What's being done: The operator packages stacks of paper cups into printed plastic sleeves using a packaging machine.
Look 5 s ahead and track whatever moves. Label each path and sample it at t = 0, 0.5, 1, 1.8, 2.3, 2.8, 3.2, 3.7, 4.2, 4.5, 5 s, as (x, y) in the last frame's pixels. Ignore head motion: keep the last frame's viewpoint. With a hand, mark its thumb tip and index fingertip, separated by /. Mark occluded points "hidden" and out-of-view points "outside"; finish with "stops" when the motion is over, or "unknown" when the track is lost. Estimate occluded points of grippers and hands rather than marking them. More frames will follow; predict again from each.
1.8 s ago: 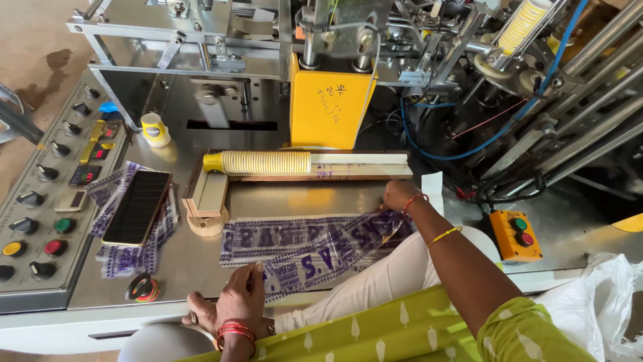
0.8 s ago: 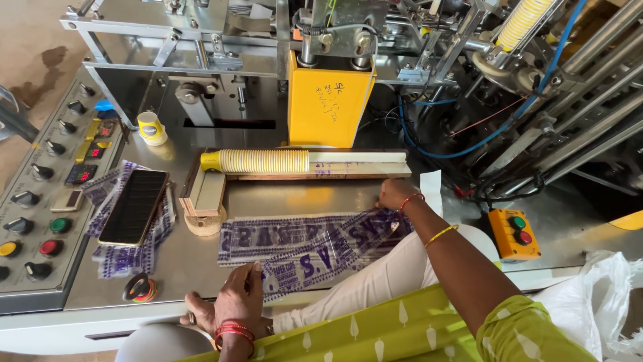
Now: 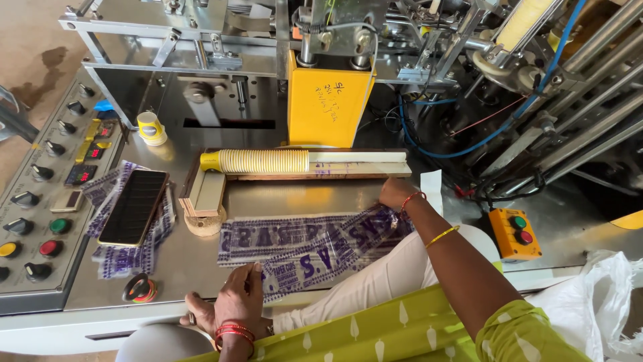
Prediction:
clear plastic sleeve with purple print: (327, 253) (325, 253) (326, 252) (325, 251) (321, 236) (317, 239) (318, 238) (318, 236) stops
left hand: (257, 268)/(254, 270) (256, 268)/(253, 270) (256, 268)/(253, 270) (256, 268)/(253, 270) (238, 264)/(237, 265) stops
right hand: (385, 197)/(387, 199) (381, 188)/(382, 193) (389, 196)/(388, 194) (392, 203)/(397, 202) (392, 189)/(398, 195) (395, 188)/(404, 193) (387, 195)/(389, 195) (386, 202)/(385, 200) (387, 194)/(388, 194) stops

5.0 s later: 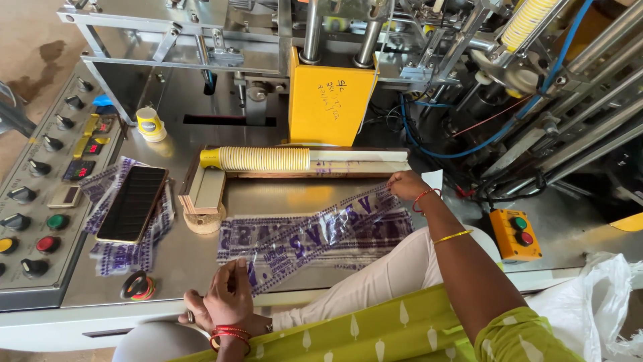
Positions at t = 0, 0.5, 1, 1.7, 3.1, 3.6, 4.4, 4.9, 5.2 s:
right hand: (392, 190)/(389, 188) (391, 190)/(389, 190) (389, 191)/(389, 188) (381, 196)/(372, 188) (384, 196)/(373, 186) (380, 199)/(370, 189) (378, 202)/(366, 193) stops

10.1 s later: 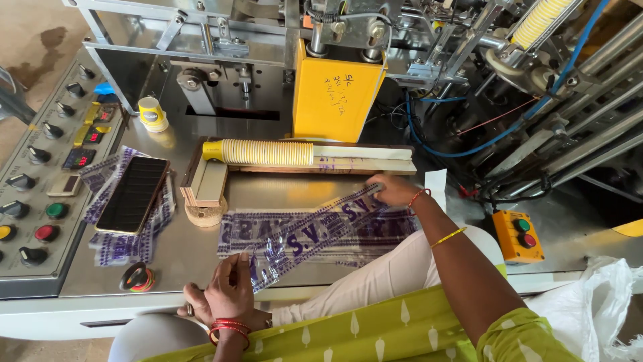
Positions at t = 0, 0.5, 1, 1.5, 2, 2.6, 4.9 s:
clear plastic sleeve with purple print: (320, 228) (320, 229) (320, 228) (321, 227) (319, 229) (319, 229) (330, 217)
stack of yellow paper cups: (537, 22) (537, 22) (537, 22) (537, 22) (537, 22) (537, 22) (503, 10)
left hand: (243, 256)/(240, 257) (243, 256)/(241, 258) (243, 256)/(241, 257) (243, 256)/(240, 257) (243, 256)/(240, 257) (243, 256)/(241, 257) (257, 246)/(254, 248)
right hand: (375, 197)/(369, 184) (370, 202)/(360, 192) (375, 200)/(368, 188) (379, 195)/(375, 182) (373, 201)/(363, 190) (373, 202)/(364, 190) (431, 74)/(436, 42)

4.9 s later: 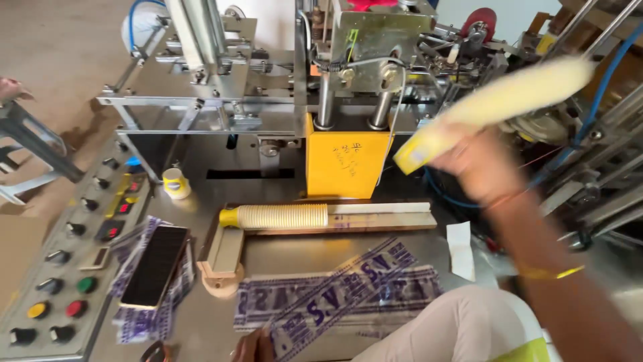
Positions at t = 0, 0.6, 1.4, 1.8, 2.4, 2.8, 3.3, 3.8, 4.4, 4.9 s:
clear plastic sleeve with purple print: (340, 294) (336, 299) (330, 309) (329, 305) (321, 314) (316, 317) (354, 295) (364, 303) outside outside
stack of yellow paper cups: (274, 216) (274, 216) (276, 221) (276, 221) (281, 223) (284, 237) (322, 317) outside (348, 355) outside
stack of yellow paper cups: (494, 107) (367, 217) (386, 220) stops
left hand: (264, 330)/(261, 332) (262, 337)/(257, 337) (261, 340)/(255, 341) (260, 338)/(256, 339) (261, 340)/(258, 339) (264, 338)/(261, 335) (273, 333)/(272, 330) (308, 342)/(303, 339) outside unknown
right hand: (429, 162)/(431, 132) (406, 202)/(410, 194) (340, 233)/(340, 211) (340, 227)/(338, 212) (324, 239)/(317, 212) (272, 228)/(253, 229) (272, 309)/(248, 328) outside/(319, 361) outside outside

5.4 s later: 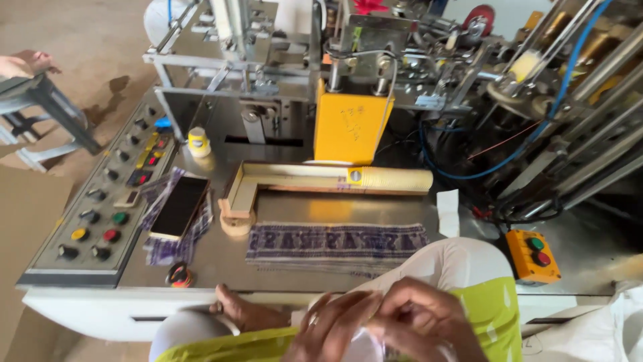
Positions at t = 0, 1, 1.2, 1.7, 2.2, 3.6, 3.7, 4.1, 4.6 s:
clear plastic sleeve with purple print: (357, 342) (262, 323) (259, 324) (257, 325) (255, 326) (250, 333) stops
stack of yellow paper cups: (352, 347) (293, 350) (289, 351) (287, 353) (286, 355) outside (281, 361) outside outside
right hand: (379, 333)/(384, 328) outside outside outside outside outside outside outside outside

